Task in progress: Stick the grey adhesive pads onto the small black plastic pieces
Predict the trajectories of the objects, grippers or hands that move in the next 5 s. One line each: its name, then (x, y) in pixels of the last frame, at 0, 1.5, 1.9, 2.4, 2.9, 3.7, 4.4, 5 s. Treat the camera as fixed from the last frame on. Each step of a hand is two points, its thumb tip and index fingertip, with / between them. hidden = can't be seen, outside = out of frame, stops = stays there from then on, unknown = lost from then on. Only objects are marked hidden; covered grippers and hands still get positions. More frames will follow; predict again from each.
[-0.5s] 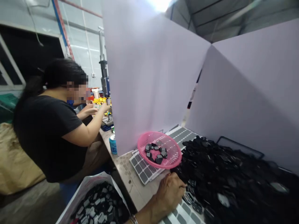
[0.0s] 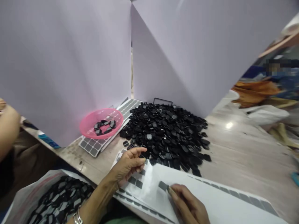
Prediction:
small black plastic piece: (143, 156) (159, 188) (157, 188) (155, 191) hidden hidden hidden hidden
grey adhesive pad: (163, 185) (162, 189) (160, 189) (156, 191) hidden hidden hidden hidden
grey adhesive pad: hidden hidden hidden hidden hidden hidden (155, 205) (164, 195)
small metal blade: (168, 189) (167, 192) (165, 191) (162, 193) (162, 189) hidden hidden hidden
left hand: (146, 159)/(145, 149) (165, 201)/(160, 183) (163, 200)/(159, 183) (161, 203)/(158, 186) (142, 170)/(141, 172) (143, 166)/(143, 167) (143, 152)/(138, 152) (146, 150)/(147, 154)
right hand: (172, 191)/(169, 192) (174, 197)/(168, 193) (171, 197)/(165, 193) (169, 199)/(163, 198) (170, 196)/(164, 196) (146, 189)/(143, 191) (163, 204)/(166, 219) (173, 196)/(167, 189)

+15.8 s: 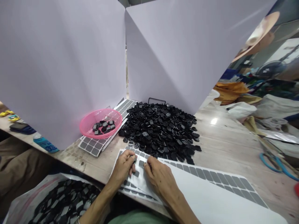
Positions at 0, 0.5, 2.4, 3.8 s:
small black plastic piece: hidden hidden (159, 176) (165, 185)
grey adhesive pad: (141, 164) (157, 176) hidden (178, 203)
left hand: (136, 155)/(136, 156) (105, 114)/(101, 109) (164, 184)/(160, 172) (171, 196)/(166, 181)
right hand: (148, 162)/(148, 166) (164, 180)/(163, 183) unknown

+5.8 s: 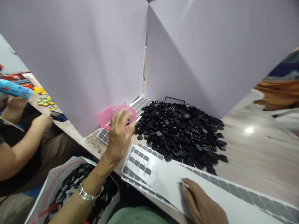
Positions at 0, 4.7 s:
left hand: (135, 123)/(133, 113) (175, 212)/(172, 188)
right hand: (189, 192)/(181, 182) (184, 214)/(174, 192)

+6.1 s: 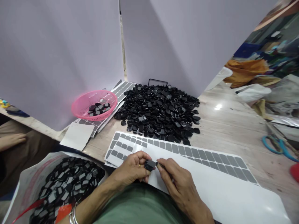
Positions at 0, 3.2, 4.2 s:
white paper card: (77, 136) (79, 136) (139, 159)
small metal blade: (156, 164) hidden (169, 156)
left hand: (152, 173)/(151, 161) (74, 139)/(74, 146) unknown

